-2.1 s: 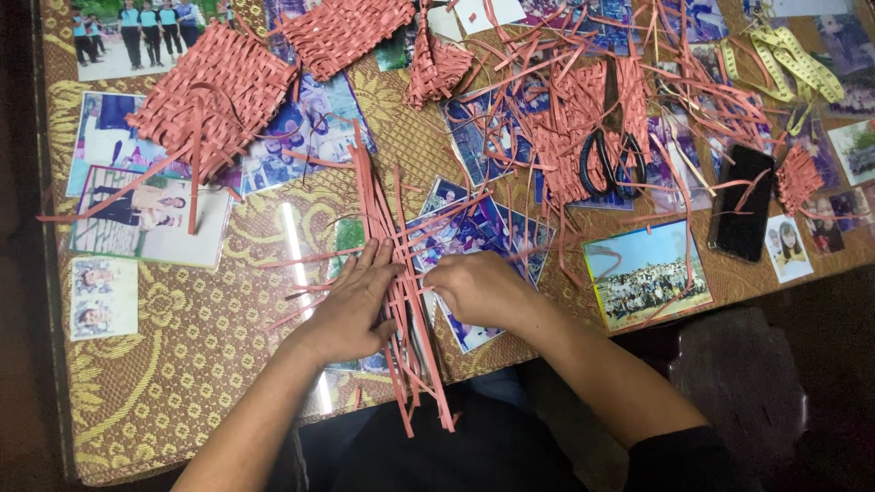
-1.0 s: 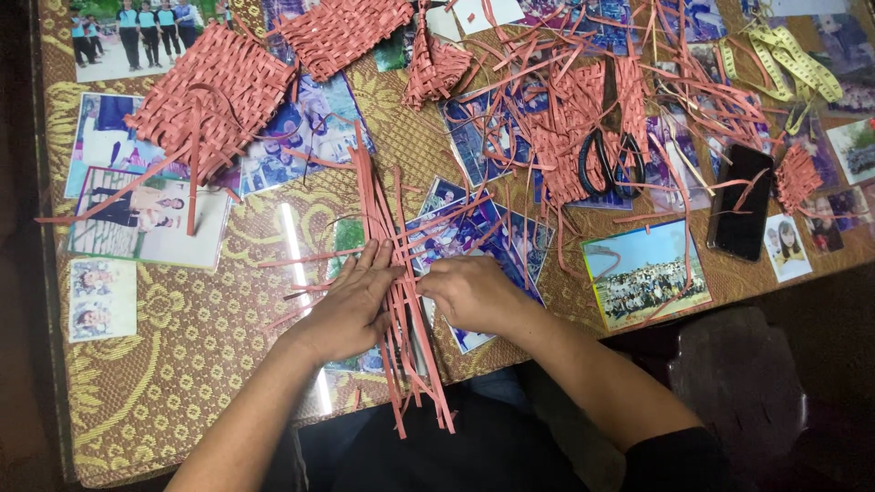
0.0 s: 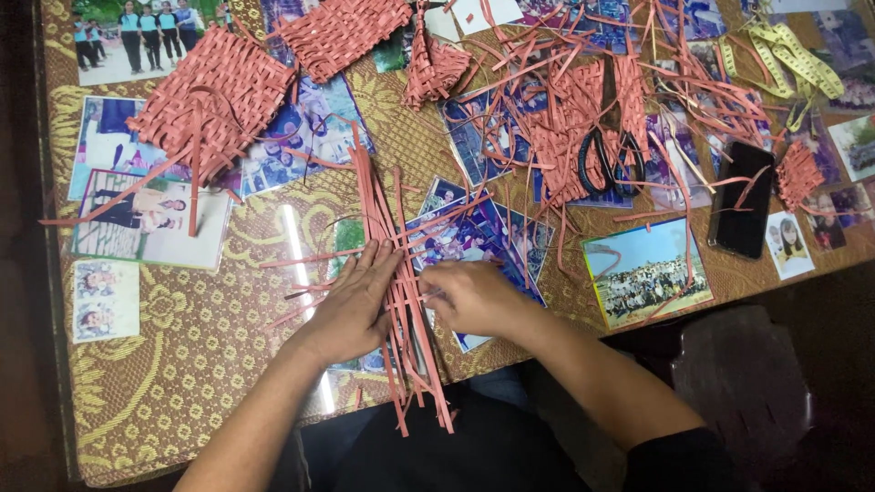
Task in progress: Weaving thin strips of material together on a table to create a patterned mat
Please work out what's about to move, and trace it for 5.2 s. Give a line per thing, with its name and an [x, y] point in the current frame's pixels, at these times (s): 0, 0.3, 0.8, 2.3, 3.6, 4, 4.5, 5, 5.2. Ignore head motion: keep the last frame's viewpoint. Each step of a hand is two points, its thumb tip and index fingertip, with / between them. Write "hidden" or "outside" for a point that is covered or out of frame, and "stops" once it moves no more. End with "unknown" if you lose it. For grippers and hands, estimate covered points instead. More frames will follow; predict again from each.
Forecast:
left hand: [393, 320]/[401, 255] [393, 320]/[401, 255] [384, 327]/[399, 277] [392, 336]/[401, 270] [387, 320]/[402, 273] [386, 320]/[403, 272] [387, 318]/[404, 272] [387, 319]/[404, 266] [387, 318]/[403, 265]
right hand: [429, 300]/[429, 299] [436, 299]/[441, 303] [427, 301]/[430, 305] [433, 303]/[436, 304] [470, 289]/[470, 291] [436, 302]/[442, 308] [444, 297]/[443, 301] [437, 289]/[436, 293] [435, 295]/[436, 297]

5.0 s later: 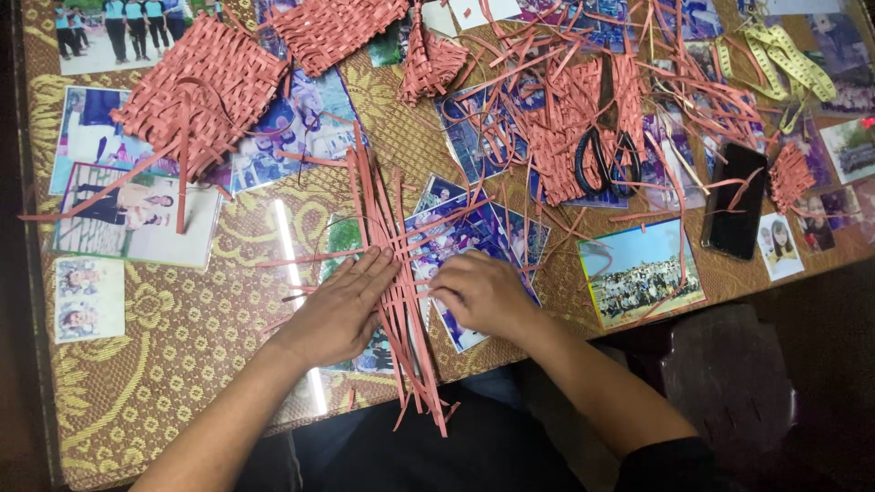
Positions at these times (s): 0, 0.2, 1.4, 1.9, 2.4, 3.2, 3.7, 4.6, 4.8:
partly woven bundle of pink strips: [399, 279] [399, 278] [399, 279] [399, 274] [395, 271] [394, 270] [391, 271] [386, 259] [387, 257]
left hand: [381, 318]/[398, 264] [381, 318]/[397, 263] [378, 323]/[398, 273] [377, 309]/[399, 272] [376, 287]/[379, 281] [380, 279]/[383, 277] [371, 311]/[373, 287] [362, 282]/[377, 262] [361, 282]/[376, 271]
right hand: [432, 289]/[431, 293] [430, 294]/[431, 297] [423, 275]/[416, 276] [417, 273]/[407, 266] [413, 271]/[407, 271] [410, 274]/[401, 271] [400, 280]/[398, 269] [401, 271]/[398, 271] [397, 268]/[396, 266]

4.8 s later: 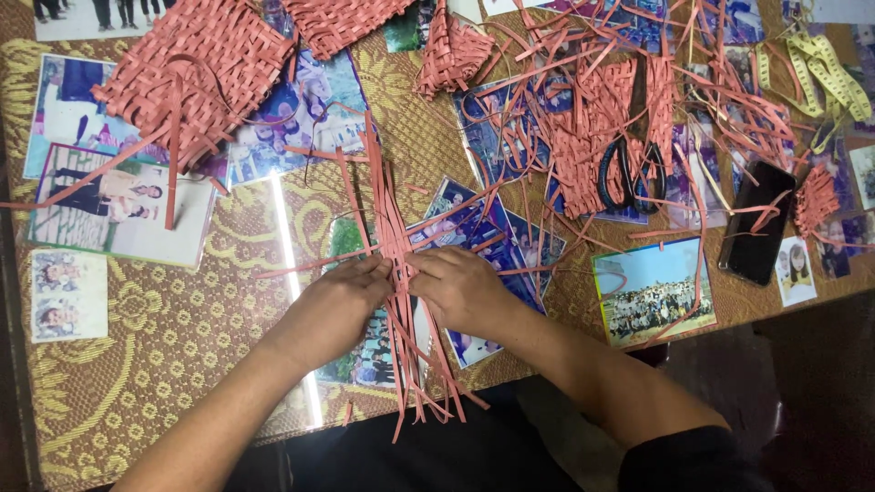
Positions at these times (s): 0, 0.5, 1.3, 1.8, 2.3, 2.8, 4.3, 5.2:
left hand: [372, 300]/[388, 288] [371, 301]/[386, 288] [409, 311]/[398, 289] [413, 308]/[395, 282] [413, 309]/[385, 278] [414, 312]/[385, 285] [400, 286]/[382, 268] [400, 284]/[383, 269]
right hand: [412, 288]/[410, 284] [415, 291]/[412, 285] [414, 294]/[412, 280] [419, 286]/[421, 267] [414, 283]/[420, 266] [409, 284]/[417, 272] [408, 279]/[415, 256] [404, 281]/[415, 257]

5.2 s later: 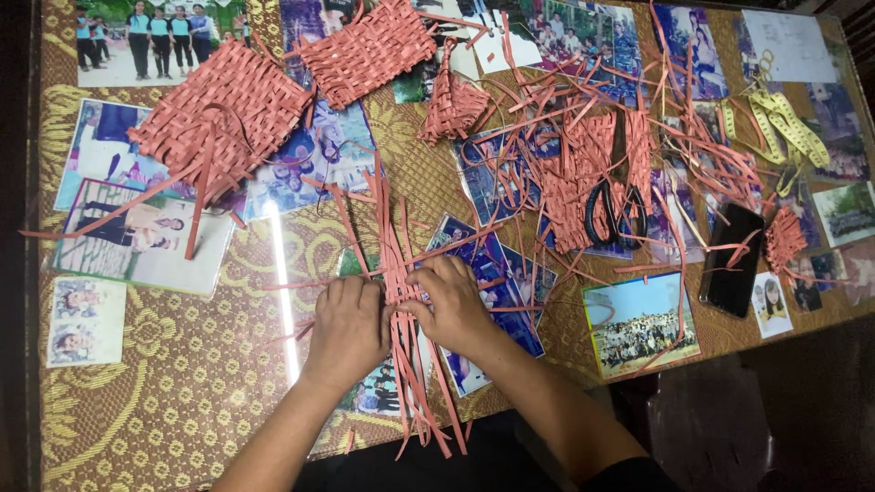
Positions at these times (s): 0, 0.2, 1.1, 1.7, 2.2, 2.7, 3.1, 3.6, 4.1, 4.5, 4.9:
left hand: [393, 310]/[377, 296] [394, 311]/[376, 292] [383, 310]/[368, 280] [386, 312]/[376, 289] [392, 321]/[378, 303] [394, 317]/[377, 302] [392, 317]/[376, 298] [394, 316]/[378, 297] [396, 313]/[384, 291] [397, 312]/[388, 296] [393, 311]/[385, 299]

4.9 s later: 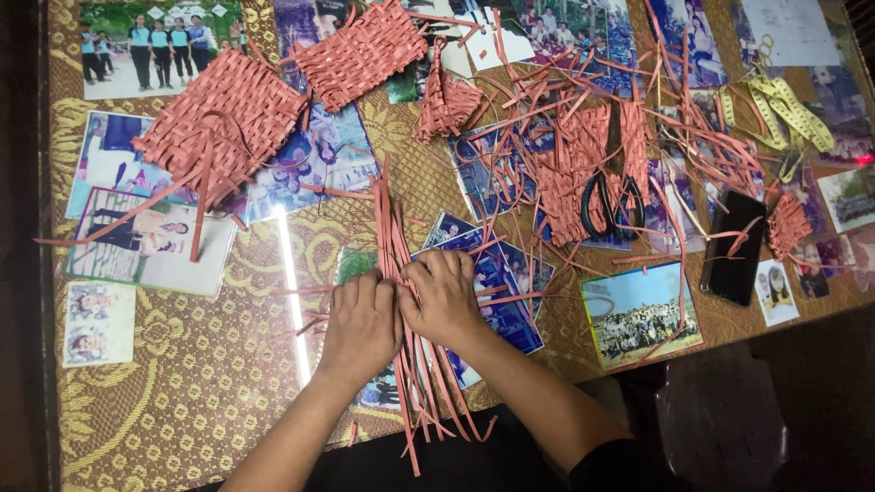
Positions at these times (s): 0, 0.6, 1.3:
partly woven bundle of pink strips: [398, 288] [412, 297] [420, 298]
left hand: [399, 302]/[390, 291] [405, 303]/[398, 290] [411, 299]/[414, 289]
right hand: [403, 291]/[407, 278] [424, 301]/[420, 296] [436, 312]/[431, 305]

